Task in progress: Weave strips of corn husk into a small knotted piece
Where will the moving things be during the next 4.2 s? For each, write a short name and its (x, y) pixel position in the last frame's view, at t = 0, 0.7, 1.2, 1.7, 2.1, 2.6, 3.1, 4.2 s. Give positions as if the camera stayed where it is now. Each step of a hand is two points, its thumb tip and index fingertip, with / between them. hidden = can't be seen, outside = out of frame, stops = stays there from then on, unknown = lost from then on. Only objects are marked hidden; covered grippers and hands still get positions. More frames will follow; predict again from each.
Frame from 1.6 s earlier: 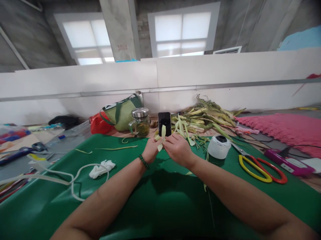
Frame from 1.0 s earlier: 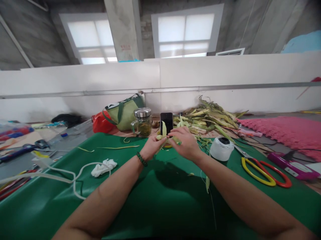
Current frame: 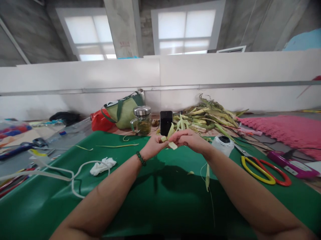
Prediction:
left hand: (174, 143)/(169, 148) (175, 145)/(173, 149) (175, 142)/(171, 142) (170, 145)/(167, 146) (174, 146)/(172, 146) (170, 138)/(168, 137) (170, 138)/(164, 136) (168, 143)/(169, 143)
right hand: (175, 142)/(169, 142) (170, 140)/(170, 142) (169, 138)/(169, 139) (168, 141)/(168, 142) (168, 140)/(171, 140) (169, 141)/(168, 144) (169, 142)/(169, 146) (171, 140)/(171, 138)

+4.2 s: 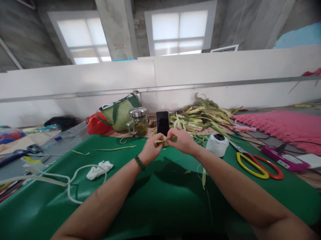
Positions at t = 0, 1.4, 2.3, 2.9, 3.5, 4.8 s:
left hand: (164, 143)/(165, 144) (170, 147)/(169, 142) (172, 148)/(172, 145) (162, 144)/(166, 142) (163, 142)/(163, 137) (165, 135)/(163, 137)
right hand: (168, 140)/(167, 139) (169, 142)/(167, 137) (167, 139)/(166, 136) (166, 141)/(167, 140) (167, 140)/(169, 142) (171, 137)/(174, 139)

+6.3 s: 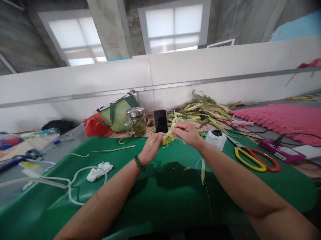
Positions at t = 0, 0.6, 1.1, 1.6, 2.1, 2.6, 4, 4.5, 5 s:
pale green woven corn husk piece: (165, 136) (167, 138) (158, 137) (158, 136) (162, 140) hidden (161, 139) (163, 143) (164, 139)
left hand: (164, 133)/(168, 139) (168, 143)/(169, 146) (167, 137)/(167, 137) (167, 135)/(166, 140) (164, 141)/(164, 146) (160, 145)/(165, 144) (165, 134)/(163, 142) (166, 141)/(166, 148) (169, 140)/(169, 146)
right hand: (172, 129)/(175, 137) (169, 133)/(172, 140) (163, 145)/(161, 138) (166, 139)/(166, 140) (163, 140)/(164, 138) (161, 148)/(162, 152) (166, 145)/(171, 145) (172, 140)/(178, 142) (172, 138)/(167, 138)

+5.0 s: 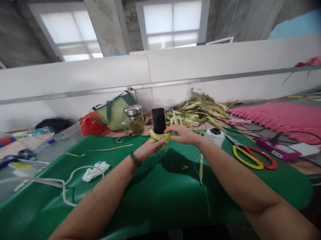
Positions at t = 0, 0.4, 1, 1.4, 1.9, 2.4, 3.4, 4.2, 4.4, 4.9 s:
pale green woven corn husk piece: (161, 137) (161, 140) (160, 138) (162, 140) (159, 138) (159, 143) (156, 138) (137, 130) stops
left hand: (167, 139)/(167, 145) (165, 144)/(166, 148) (165, 145)/(165, 148) (163, 150)/(165, 151) (164, 138)/(164, 145) (167, 141)/(164, 148) (160, 133)/(160, 137) (138, 126)/(141, 126) (136, 126)/(140, 127) (139, 125)/(142, 127)
right hand: (170, 137)/(165, 136) (159, 141)/(167, 143) (160, 139)/(167, 141) (162, 142)/(167, 146) (162, 142)/(169, 147) (167, 142)/(175, 146) (163, 139)/(167, 145) (159, 127)/(166, 121) (152, 128)/(164, 120) (152, 126)/(164, 120)

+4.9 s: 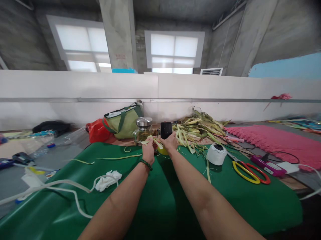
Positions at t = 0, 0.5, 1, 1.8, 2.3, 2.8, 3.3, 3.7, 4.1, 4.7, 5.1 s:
pale green woven corn husk piece: (152, 140) (154, 143) (185, 174) (182, 171) (182, 171) (177, 158) (174, 154) (172, 153) (175, 154) stops
left hand: (154, 136)/(156, 137) (159, 138)/(161, 140) (189, 175)/(189, 178) (186, 171)/(187, 174) (186, 172)/(186, 175) (182, 158)/(181, 160) (179, 151)/(177, 154) (176, 153)/(175, 154) (181, 156)/(177, 157) (180, 153)/(176, 155) (180, 157)/(175, 159)
right hand: (161, 137)/(171, 133) (167, 140)/(173, 131) (167, 139)/(169, 135) (164, 132)/(170, 132) (169, 134)/(170, 136) (183, 131)/(184, 140) (173, 160)/(182, 163) (176, 160)/(183, 164) (182, 162)/(186, 165) (176, 159)/(179, 163) (178, 159)/(186, 165)

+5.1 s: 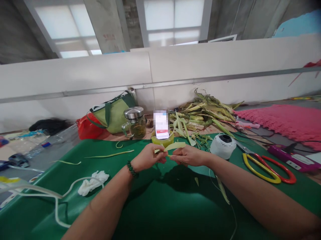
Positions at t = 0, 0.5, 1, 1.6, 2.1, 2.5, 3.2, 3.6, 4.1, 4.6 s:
pale green woven corn husk piece: (167, 151) (168, 156) (169, 162) (163, 144) (163, 147) (162, 148) (160, 143) (161, 143) (158, 146) (164, 147)
left hand: (172, 156)/(167, 158) (170, 152)/(172, 158) (177, 166)/(174, 167) (167, 140)/(169, 145) (172, 147)/(169, 151) (174, 147)/(169, 147) (167, 141)/(166, 147) (167, 138)/(168, 143) (170, 149)/(165, 149) (175, 152)/(170, 154)
right hand: (169, 158)/(181, 164) (174, 158)/(178, 163) (174, 160)/(182, 164) (170, 144)/(173, 155) (173, 152)/(183, 159) (169, 152)/(177, 156) (176, 141)/(177, 148) (166, 153)/(171, 159) (171, 155)/(183, 161) (170, 158)/(169, 152)

